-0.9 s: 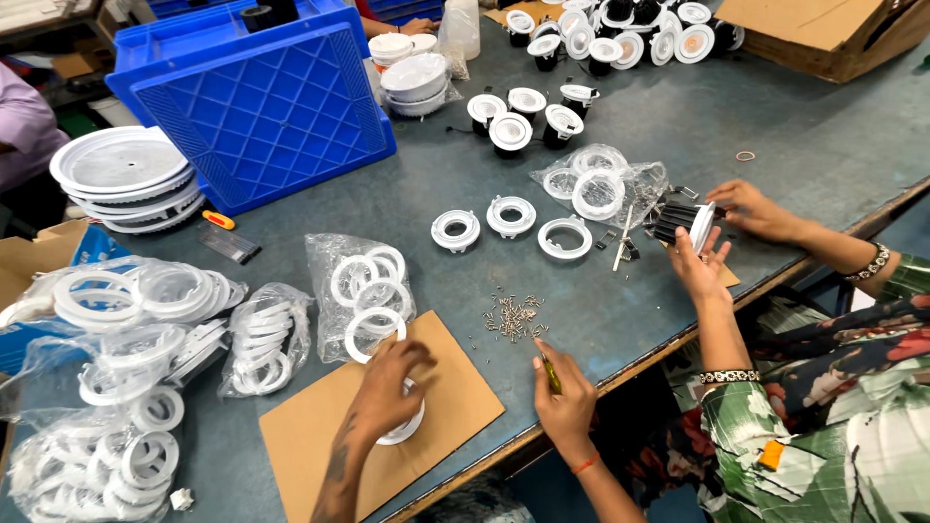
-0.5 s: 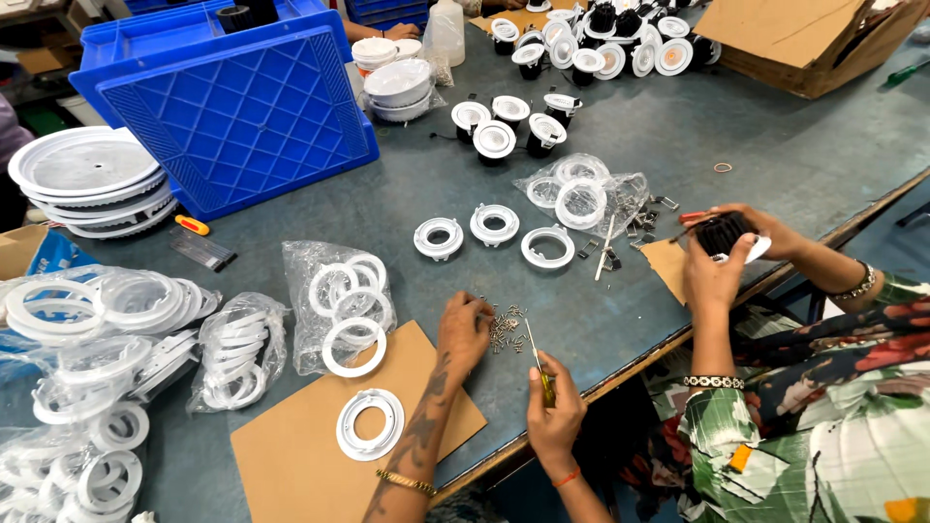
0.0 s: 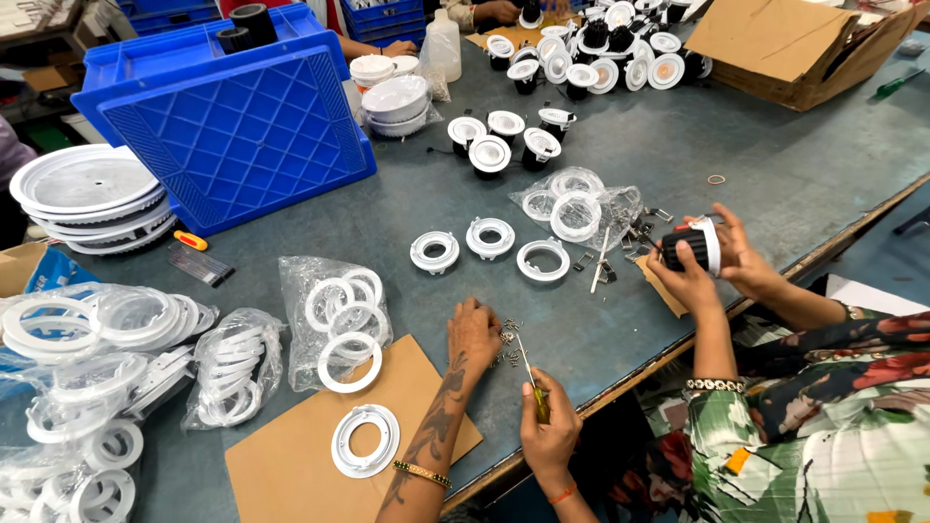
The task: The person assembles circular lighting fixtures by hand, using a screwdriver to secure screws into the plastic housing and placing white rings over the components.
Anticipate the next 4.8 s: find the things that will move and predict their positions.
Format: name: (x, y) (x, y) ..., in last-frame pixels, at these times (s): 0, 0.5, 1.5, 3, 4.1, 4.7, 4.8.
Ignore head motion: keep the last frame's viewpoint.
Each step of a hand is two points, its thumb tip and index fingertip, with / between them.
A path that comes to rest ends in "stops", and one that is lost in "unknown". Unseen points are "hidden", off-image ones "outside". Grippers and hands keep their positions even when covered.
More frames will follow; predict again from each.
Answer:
yellow-handled screwdriver: (535, 386) (535, 387) (443, 484) (439, 511) (463, 513) (471, 516) (471, 520)
small metal screw: hidden (481, 321) (403, 448) (398, 474) (416, 469) (427, 473) (428, 475)
left hand: (495, 332)/(495, 327) (484, 316)/(479, 315) (391, 454)/(397, 445) (391, 466)/(399, 473) (409, 461)/(417, 465) (422, 461)/(429, 465) (421, 463)/(428, 465)
right hand: (527, 384)/(535, 368) (526, 382)/(535, 366) (443, 489)/(436, 465) (445, 515)/(429, 492) (454, 519)/(446, 492) (463, 522)/(456, 498) outside/(459, 500)

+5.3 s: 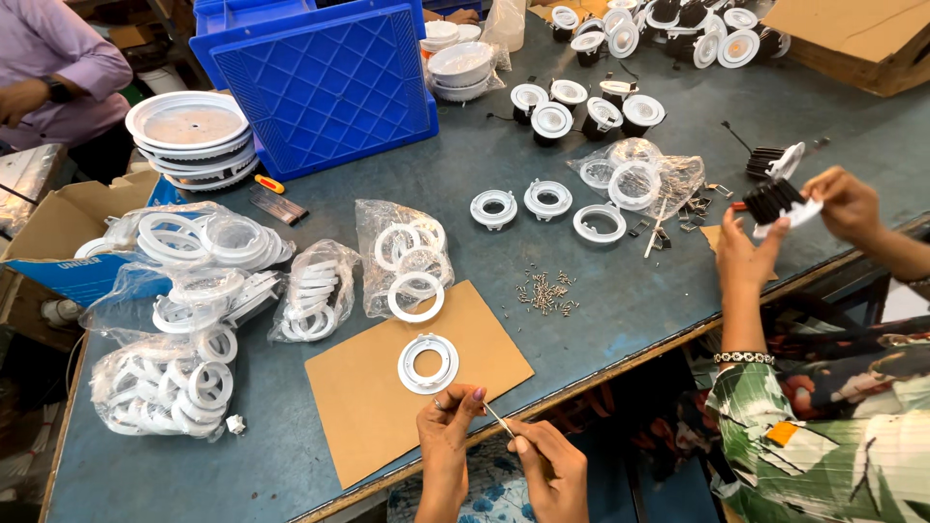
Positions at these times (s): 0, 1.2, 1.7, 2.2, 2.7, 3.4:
yellow-handled screwdriver: (517, 439) (533, 434) (510, 437) (513, 432) (502, 427) (498, 428)
white round plastic housing: (427, 363) (427, 363) (427, 363) (440, 367) (449, 368) (449, 370)
small metal screw: (482, 402) (499, 394) (476, 406) (474, 395) stops
left hand: (478, 393)/(481, 398) (428, 416)/(414, 390) (439, 409)/(430, 384) (459, 397)/(452, 376) (457, 398)/(456, 383) (461, 399)/(463, 383)

